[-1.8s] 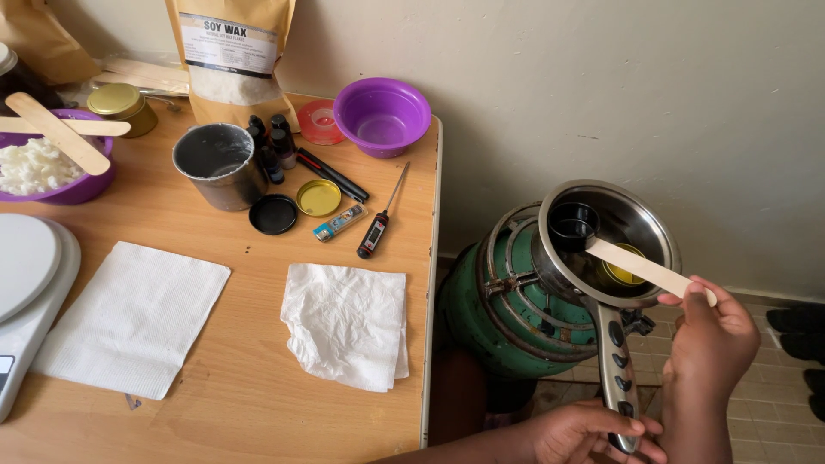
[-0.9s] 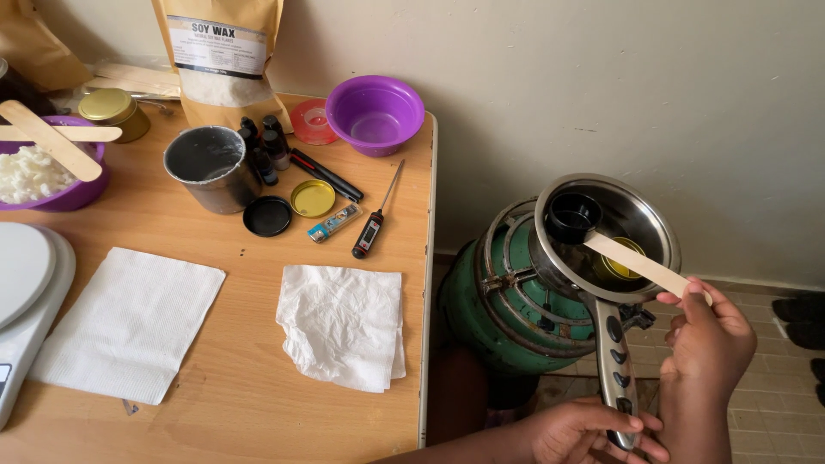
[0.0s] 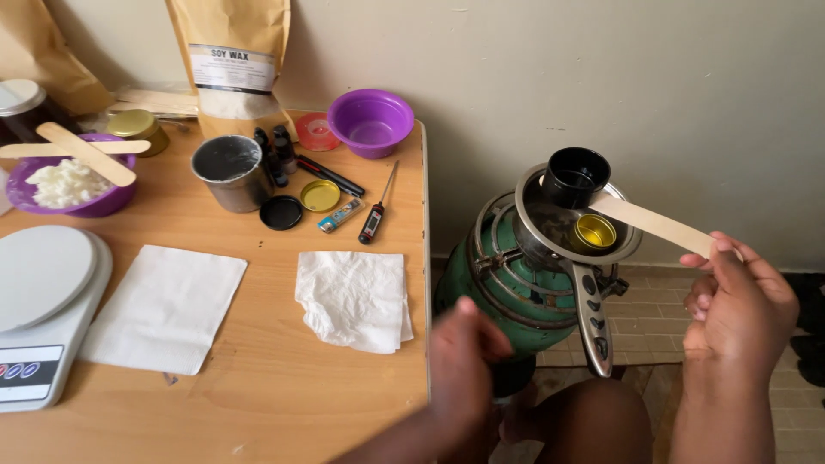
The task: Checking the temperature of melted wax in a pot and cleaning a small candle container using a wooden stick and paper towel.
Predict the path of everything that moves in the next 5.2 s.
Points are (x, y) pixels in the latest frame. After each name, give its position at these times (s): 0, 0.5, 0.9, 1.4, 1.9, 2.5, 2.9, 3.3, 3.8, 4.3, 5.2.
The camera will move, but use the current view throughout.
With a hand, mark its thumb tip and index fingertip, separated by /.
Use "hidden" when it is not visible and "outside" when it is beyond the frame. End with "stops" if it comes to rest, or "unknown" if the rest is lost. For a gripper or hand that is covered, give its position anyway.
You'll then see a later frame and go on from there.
wooden stick: (663, 227) (539, 256) (476, 284) (429, 308) (453, 304) (447, 302) (366, 378) stops
small black candle tin: (576, 178) (458, 215) (391, 254) (357, 296) (374, 299) (382, 303) stops
black tin lid: (281, 211) (281, 211) (281, 211) (281, 211) (281, 211) (281, 211) (282, 212) (282, 223) (455, 259) (514, 249) hidden
crumpled paper towel: (353, 300) (366, 304) (370, 320) (368, 309) (363, 292) stops
left hand: (463, 302)/(505, 348) (337, 282)/(314, 271) (316, 277)/(321, 254) (305, 269)/(305, 249) (306, 269)/(305, 251) (289, 247)/(276, 241) (307, 223)/(254, 218) (297, 232)/(256, 224) (463, 295)/(428, 244) (517, 305)/(480, 223) (287, 205)/(280, 203)
right hand: (716, 241)/(709, 240) (610, 276)/(598, 260) (524, 298)/(515, 281) (469, 305)/(462, 296) (493, 299)/(486, 292) (516, 336)/(515, 321) (419, 397)/(418, 370) (408, 415)/(407, 382) (545, 275)/(534, 257) (537, 237)/(530, 228) (501, 133)/(501, 129)

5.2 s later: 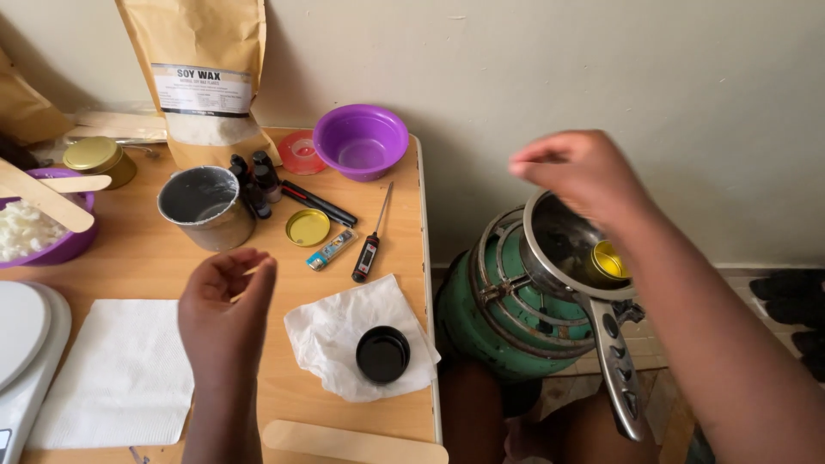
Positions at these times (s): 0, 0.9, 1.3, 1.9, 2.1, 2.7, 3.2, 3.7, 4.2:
gold tin lid: (307, 227) (312, 208) (512, 144) (583, 201) (560, 215) (553, 225) (562, 256) (571, 269) (571, 269)
left hand: (267, 261)/(259, 257) (316, 274)/(301, 265) (338, 278)/(333, 272) (405, 262)/(389, 251) (404, 263)/(389, 254) (391, 276)/(378, 265) (393, 277)/(378, 268) (355, 274)/(347, 268) (309, 307)/(286, 294)
right hand: (512, 167)/(511, 160) (335, 199)/(343, 196) (538, 127)/(541, 131) (599, 193)/(596, 187) (569, 203)/(567, 199) (561, 217)/(563, 215) (552, 247)/(560, 245) (662, 183)/(641, 180) (486, 414)/(472, 403)

